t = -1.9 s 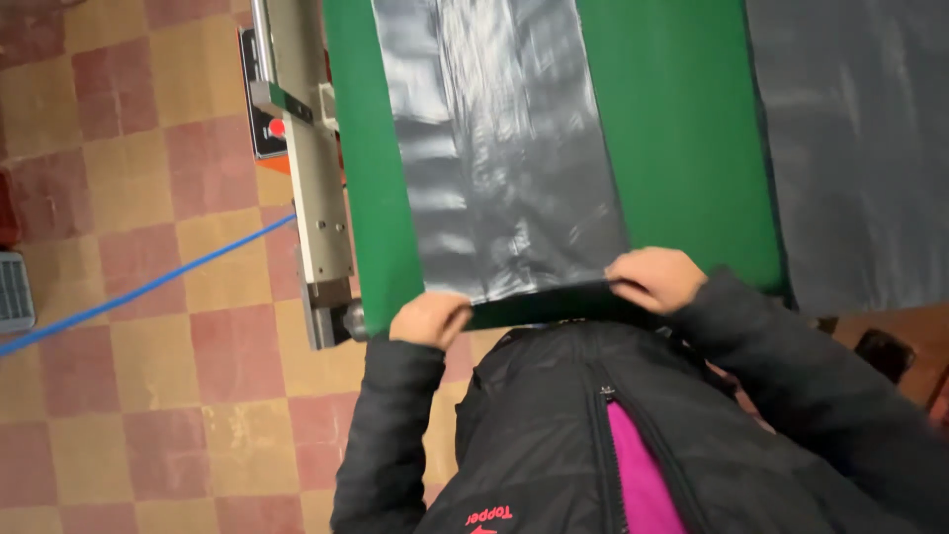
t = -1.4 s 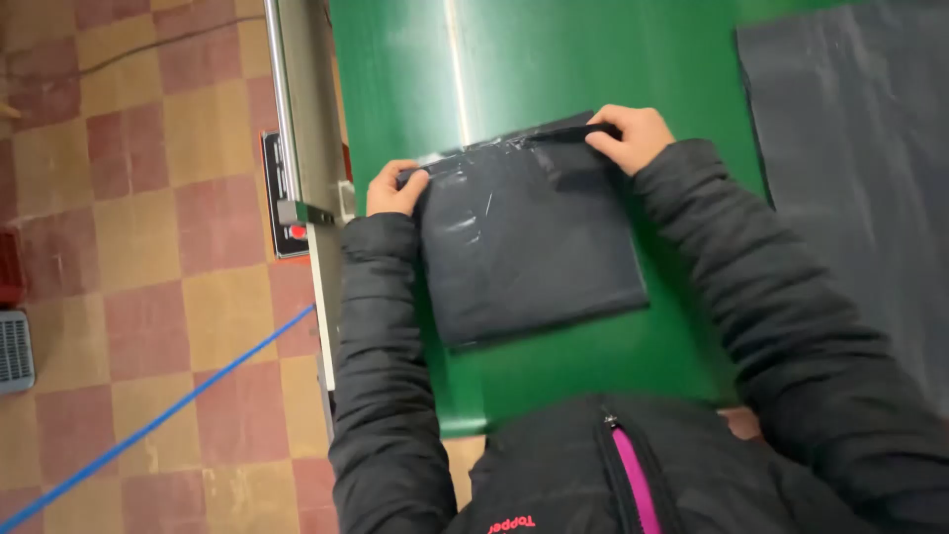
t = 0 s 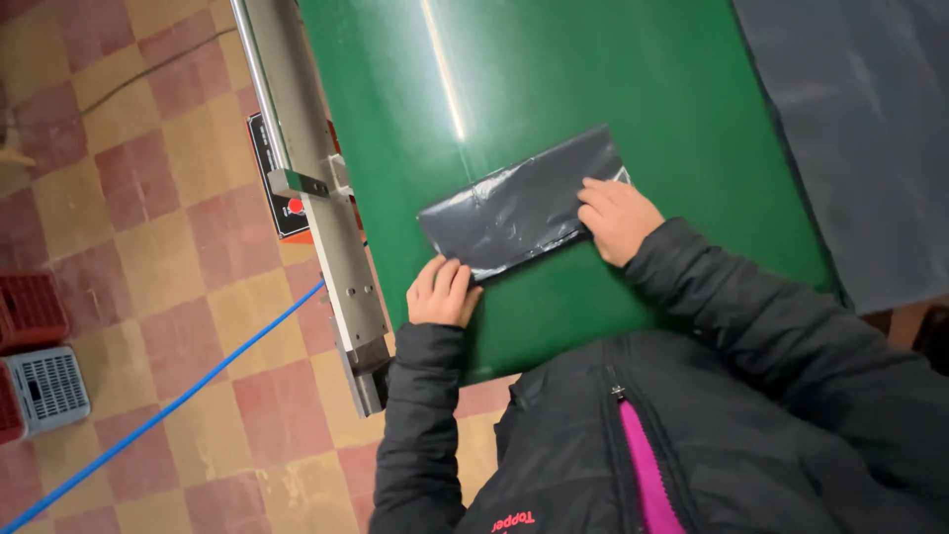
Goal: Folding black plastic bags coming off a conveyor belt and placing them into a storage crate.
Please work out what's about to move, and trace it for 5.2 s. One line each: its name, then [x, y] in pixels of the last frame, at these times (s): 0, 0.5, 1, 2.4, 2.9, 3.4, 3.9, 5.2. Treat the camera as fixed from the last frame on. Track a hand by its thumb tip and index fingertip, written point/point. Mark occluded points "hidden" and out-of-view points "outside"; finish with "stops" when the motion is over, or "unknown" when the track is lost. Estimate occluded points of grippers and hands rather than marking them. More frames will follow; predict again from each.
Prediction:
black plastic bag: [522, 205] [579, 209] [602, 187] [591, 204] [591, 204] [591, 204] [591, 204] hidden
black plastic bag: [863, 133] [863, 133] [863, 133] [805, 131] [797, 164] [819, 147] [831, 199] [618, 194]
left hand: [478, 284]/[460, 259] [515, 205]/[527, 223] [645, 233]/[630, 195] [754, 31]/[733, 25] [721, 101]/[764, 97] [836, 213]/[838, 164] [865, 179]/[859, 189] [594, 203]/[567, 200]
right hand: [592, 229]/[578, 219] [603, 248]/[590, 231] [725, 321]/[708, 324] outside outside outside [870, 261]/[854, 246] [650, 202]/[650, 159]

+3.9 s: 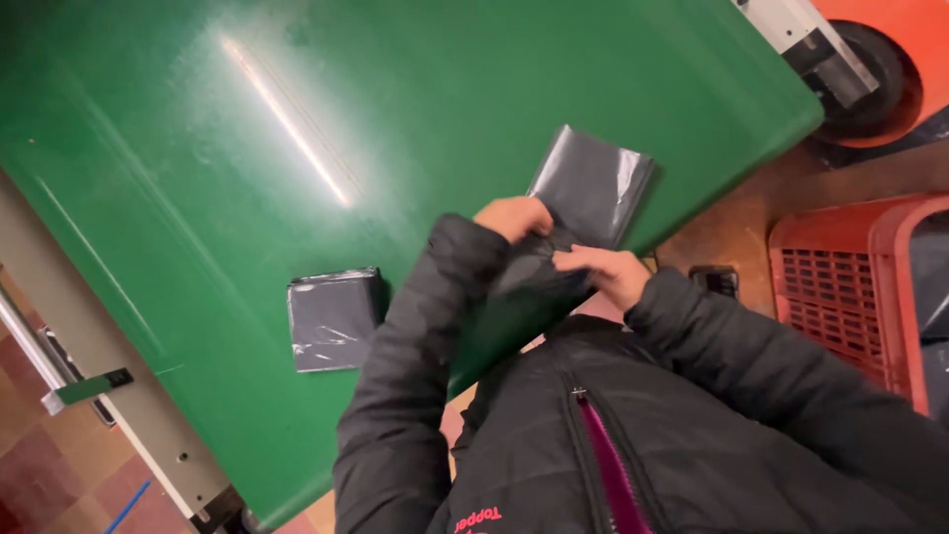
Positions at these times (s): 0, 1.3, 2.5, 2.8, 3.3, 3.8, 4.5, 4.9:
black plastic bag: [578, 208] [371, 292] [618, 338] outside [841, 448] hidden hidden hidden
black plastic bag: hidden hidden hidden hidden hidden [187, 275] [221, 366] [198, 407]
left hand: [538, 221]/[544, 226] [283, 357]/[266, 358] [623, 418]/[626, 410] [626, 396]/[629, 386] [612, 387]/[614, 374] [466, 409]/[446, 392] [312, 458]/[304, 454] [275, 478]/[273, 469]
right hand: [587, 274]/[571, 266] [358, 317]/[352, 276] [714, 400]/[741, 375] outside [889, 485]/[905, 464] [613, 386]/[602, 339] [419, 414]/[382, 394] [407, 383]/[398, 376]

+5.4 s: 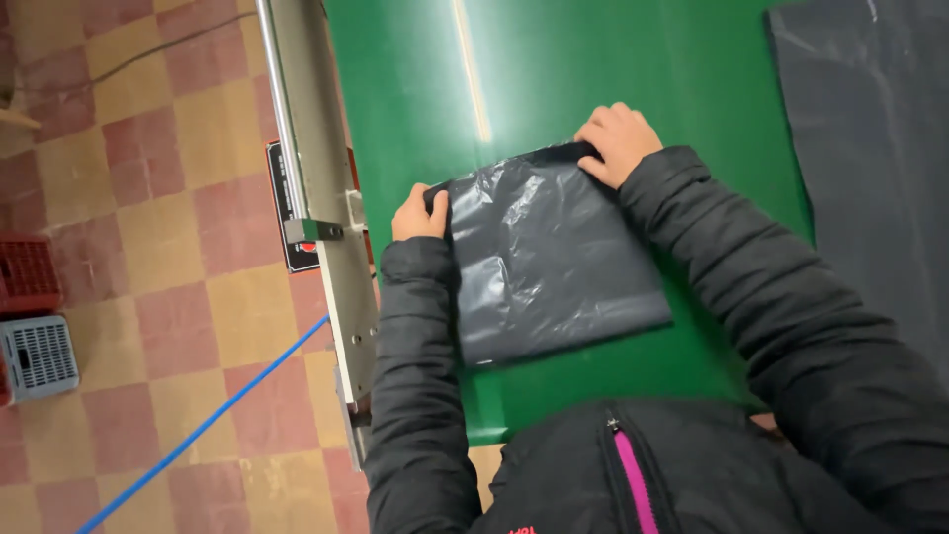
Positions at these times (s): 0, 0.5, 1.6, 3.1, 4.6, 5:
black plastic bag: [552, 255] [549, 261] [616, 363] [663, 316] stops
black plastic bag: [875, 178] [875, 178] [875, 178] outside [867, 243] [887, 248]
left hand: [443, 188]/[432, 190] [529, 252]/[516, 224] [552, 409]/[545, 402] [918, 343]/[916, 335] [751, 209]/[743, 200] [777, 304]/[774, 296]
right hand: [580, 158]/[580, 138] [568, 169]/[565, 154] [588, 398]/[567, 381] outside outside [931, 339]/[940, 298]

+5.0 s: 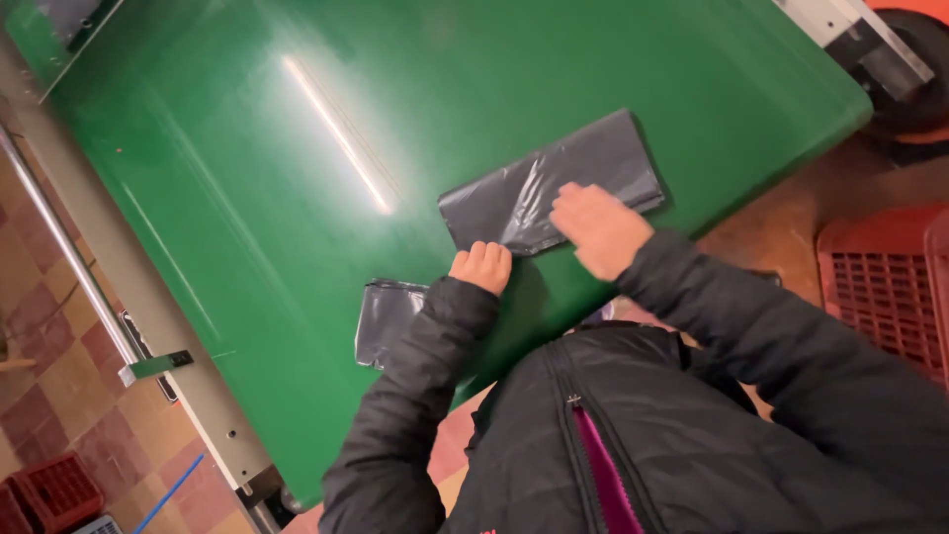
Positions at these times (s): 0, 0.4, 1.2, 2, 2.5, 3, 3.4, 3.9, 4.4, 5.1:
black plastic bag: [389, 322] [389, 322] [372, 303] hidden hidden hidden hidden hidden hidden hidden
black plastic bag: [549, 185] [603, 191] [454, 301] [339, 394] [338, 471] [584, 236] [748, 293] hidden hidden hidden
black plastic bag: hidden hidden hidden hidden hidden hidden hidden [232, 293] [232, 293] [249, 376]
left hand: [503, 263]/[498, 258] [546, 167]/[551, 203] [412, 313]/[390, 313] [318, 389]/[301, 398] outside [342, 506]/[319, 501] [405, 448]/[388, 438] [440, 439]/[413, 421] [383, 466]/[345, 441] [330, 480]/[327, 470]
right hand: [575, 246]/[553, 216] [634, 220]/[626, 209] [488, 304]/[483, 269] [344, 404]/[344, 364] [384, 440]/[365, 433] [603, 229]/[622, 211] [763, 304]/[773, 271] [502, 420]/[475, 381] [451, 417]/[411, 391] [459, 394]/[447, 389]

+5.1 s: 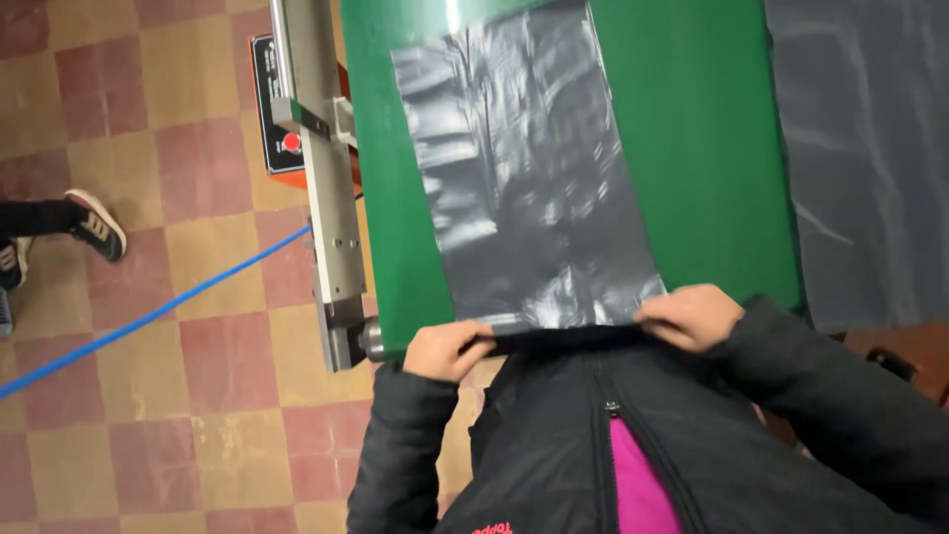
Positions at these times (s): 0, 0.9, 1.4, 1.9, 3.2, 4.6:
black plastic bag: [526, 178] [523, 114] [516, 150] [536, 179] [604, 183] [604, 183]
black plastic bag: [867, 156] [867, 156] [867, 156] [867, 156] outside outside
left hand: [486, 337]/[486, 326] [426, 87]/[404, 75] [388, 161]/[440, 139] [478, 249]/[467, 222] [807, 302]/[858, 282] [830, 110]/[810, 91]
right hand: [648, 322]/[637, 311] [556, 44]/[560, 10] [585, 152]/[578, 142] [595, 222]/[583, 208] [799, 332]/[795, 300] [927, 53]/[937, 32]

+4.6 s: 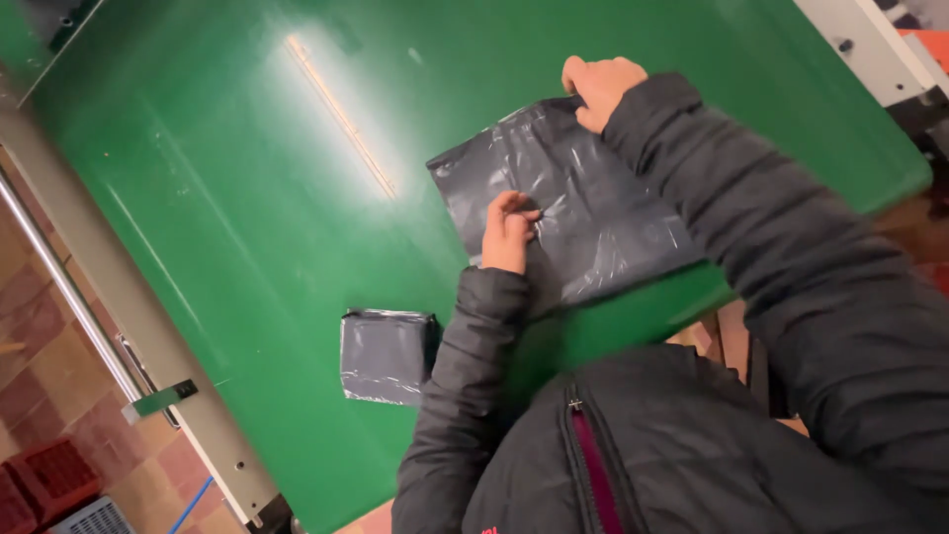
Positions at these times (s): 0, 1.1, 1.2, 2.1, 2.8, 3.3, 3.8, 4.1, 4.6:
black plastic bag: [385, 356] [385, 356] [385, 356] [407, 405] [367, 332] hidden hidden hidden hidden
black plastic bag: [571, 208] [611, 233] [616, 224] [448, 290] [453, 275] [560, 376] outside outside outside
left hand: [520, 215]/[509, 194] [570, 256]/[582, 278] [556, 225]/[579, 265] [359, 361]/[340, 363] [388, 336]/[358, 328] [643, 523]/outside [780, 521]/[803, 515] [750, 486]/[765, 475] [697, 476]/[705, 462]
right hand: [583, 115]/[580, 95] [629, 319]/[618, 313] [642, 298]/[633, 291] [420, 369]/[421, 331] [428, 362]/[434, 310] outside/[732, 531] outside outside outside

